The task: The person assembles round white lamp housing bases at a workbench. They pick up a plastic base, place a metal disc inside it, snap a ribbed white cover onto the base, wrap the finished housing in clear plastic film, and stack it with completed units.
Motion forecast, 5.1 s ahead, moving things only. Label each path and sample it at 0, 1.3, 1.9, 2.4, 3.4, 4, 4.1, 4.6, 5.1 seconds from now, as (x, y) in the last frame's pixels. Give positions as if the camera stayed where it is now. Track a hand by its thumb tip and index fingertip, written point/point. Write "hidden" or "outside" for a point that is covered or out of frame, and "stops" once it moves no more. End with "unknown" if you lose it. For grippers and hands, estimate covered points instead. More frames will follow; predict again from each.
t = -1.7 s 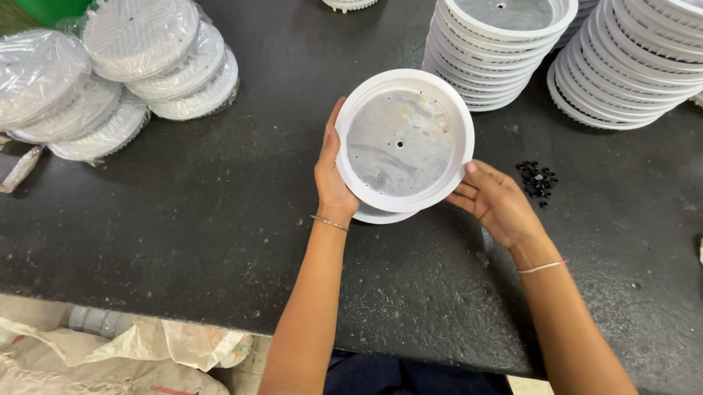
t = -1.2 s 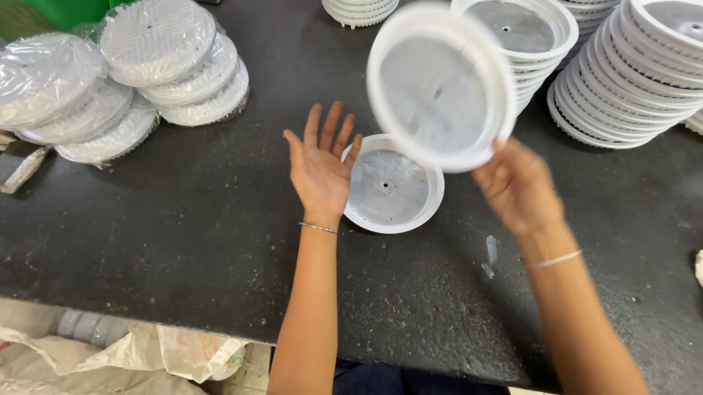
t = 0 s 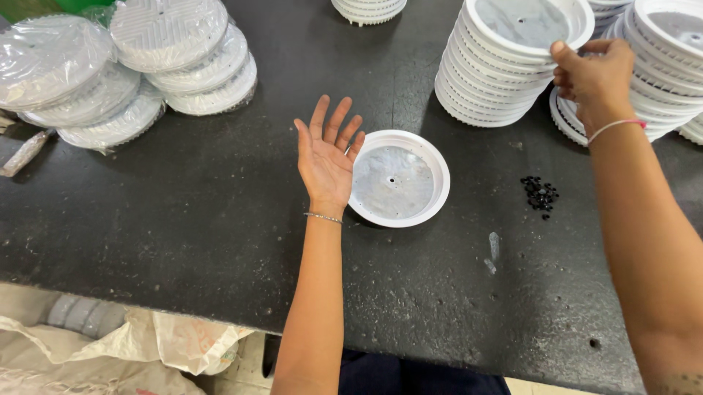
round white lamp housing: (394, 179) (426, 154) (429, 153) (430, 153) (425, 154) (415, 161) (415, 161) (420, 165) (424, 169)
left hand: (295, 122)/(326, 96) (350, 131)/(361, 119) (368, 145)/(371, 118) (373, 151)/(375, 120) (361, 134)/(367, 110) (361, 133)/(365, 109) (365, 135)/(366, 109) (364, 132)/(378, 109) (364, 137)/(378, 112)
right hand: (557, 46)/(584, 46) (486, 178)/(483, 155) (483, 179)/(481, 159) (483, 180)/(482, 159) (480, 182)/(481, 166) (477, 181)/(471, 174) (476, 179)/(471, 176) (474, 178)/(470, 181) (481, 177)/(483, 174)

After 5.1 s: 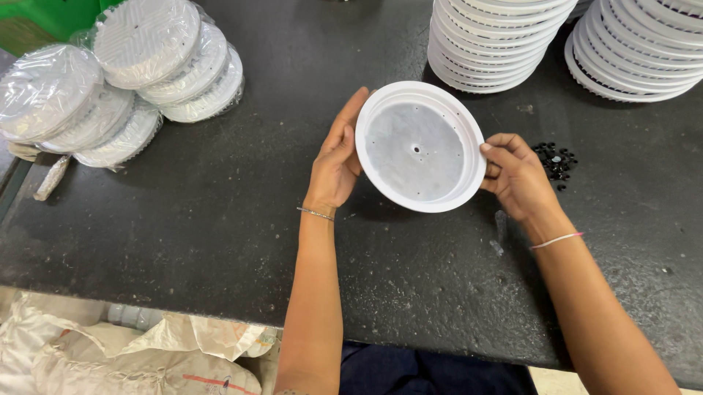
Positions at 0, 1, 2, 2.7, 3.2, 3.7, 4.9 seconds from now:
round white lamp housing: (420, 147) (433, 131) (422, 155) (430, 161) (430, 184) (424, 193) (434, 196)
left hand: (348, 124)/(361, 94) (361, 126)/(372, 117) (367, 145)/(376, 149) (390, 149)/(382, 139) (391, 157)/(388, 143) (398, 144)/(398, 137) (416, 149)/(412, 138)
right hand: (487, 145)/(489, 142) (504, 133)/(512, 123) (573, 126)/(576, 116) (528, 155)/(532, 143) (533, 160)/(530, 145) (522, 164)/(527, 150) (444, 195)/(435, 179)

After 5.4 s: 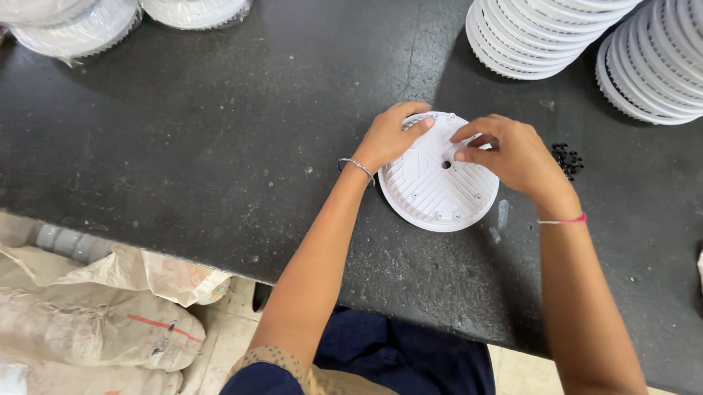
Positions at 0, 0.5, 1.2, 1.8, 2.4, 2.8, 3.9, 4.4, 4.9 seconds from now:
round white lamp housing: (438, 171) (440, 172) (443, 172) (441, 174) (437, 174) (425, 127) (465, 120) (455, 159) (460, 159)
small black grommet: (446, 165) (450, 164) (450, 164) hidden hidden (427, 126) (475, 133) hidden hidden
left hand: (429, 122)/(425, 108) (435, 121)/(429, 107) (436, 121)/(430, 107) (433, 114)/(430, 109) (430, 127)/(424, 103) (402, 94)/(382, 57) (345, 60)/(399, 25) (359, 68)/(387, 31) (376, 70)/(431, 74)
right hand: (459, 157)/(458, 141) (454, 172)/(451, 155) (457, 163)/(458, 135) (454, 171)/(447, 108) (446, 169)/(446, 101) (520, 115)/(481, 119) (569, 123)/(504, 107) (593, 130)/(523, 99) (618, 131)/(545, 90)

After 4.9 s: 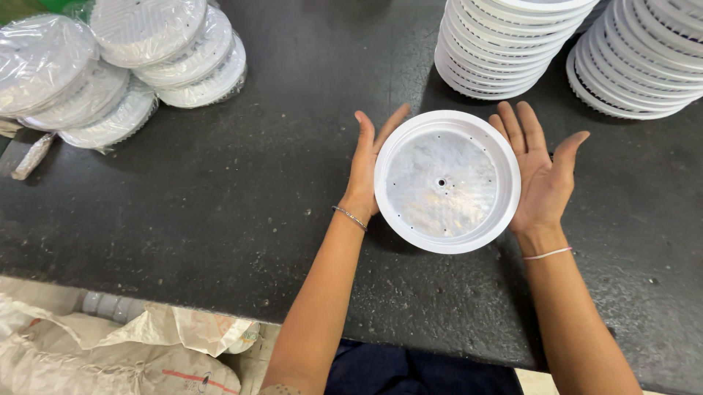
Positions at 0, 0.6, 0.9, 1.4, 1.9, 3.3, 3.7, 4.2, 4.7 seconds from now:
round white lamp housing: (446, 182) (440, 185) (438, 173) (393, 122) (414, 99) outside outside stops
left hand: (355, 114)/(410, 108) (382, 118)/(413, 117) (371, 117)/(396, 104) (312, 109)/(336, 81) (310, 106)/(350, 76) (312, 105)/(342, 78) (324, 107)/(350, 89) (323, 121)/(321, 116) (192, 86)/(201, 93)
right hand: (590, 135)/(519, 105) (575, 135)/(506, 110) (579, 131)/(515, 109) (451, 166)/(433, 162) (462, 153)/(449, 142) outside (540, 52)/(525, 72) (476, 146)/(464, 147) (466, 150)/(457, 151)

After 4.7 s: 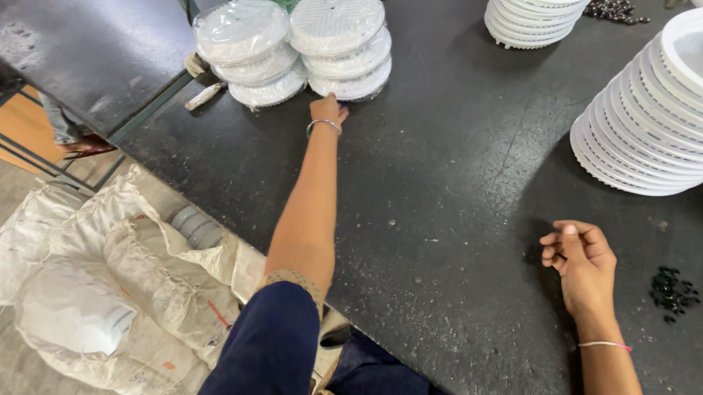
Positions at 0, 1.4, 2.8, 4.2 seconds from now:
ribbed white lamp housing: (336, 24) (368, 65) (606, 209) (589, 240)
clear plastic bag: (336, 24) (368, 65) (606, 200) (593, 239)
plastic-wrapped white housing pack: (350, 60) (375, 108) (374, 85) (374, 85)
plastic-wrapped white housing pack: (353, 84) (375, 130) stops
left hand: (334, 82)/(337, 89) (403, 133)/(411, 135) (500, 143)/(514, 134) (548, 220)/(551, 210)
right hand: (570, 228)/(558, 226) (549, 218)/(541, 219) (591, 225)/(583, 192) (544, 233)/(561, 204)

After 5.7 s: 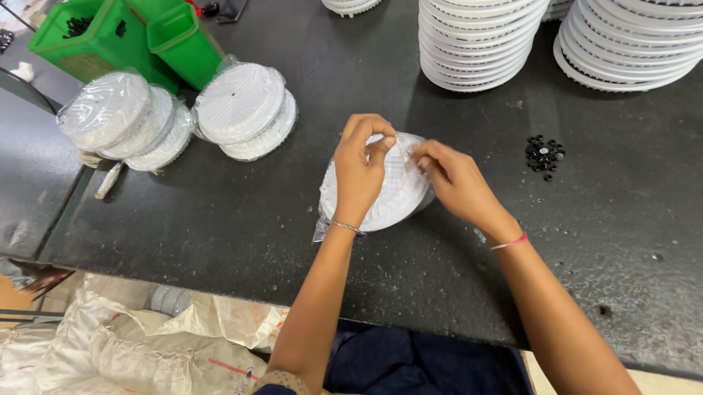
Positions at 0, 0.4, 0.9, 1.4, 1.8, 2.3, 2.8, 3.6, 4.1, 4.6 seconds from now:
ribbed white lamp housing: (379, 182) (385, 187) (387, 185) (397, 178) (429, 151) (436, 157) (459, 154) (460, 182) (448, 181) (415, 169)
clear plastic bag: (379, 184) (424, 176) (399, 182) (391, 178) (336, 195) (209, 239) hidden hidden hidden hidden
left hand: (393, 137)/(390, 134) (407, 146)/(405, 142) (323, 159)/(322, 161) (316, 163)/(317, 171) (262, 167)/(270, 165) (200, 249)/(189, 239) (232, 309)/(229, 307) (281, 283)/(279, 284) (269, 298)/(267, 299) (272, 346)/(276, 344)
right hand: (423, 165)/(415, 156) (474, 138)/(479, 118) (437, 161)/(442, 157) (447, 151)/(445, 153) (486, 131)/(482, 141) (490, 130)/(485, 138) (511, 133)/(497, 145) (515, 152)/(512, 164) (501, 153)/(503, 172) (466, 143)/(476, 152)

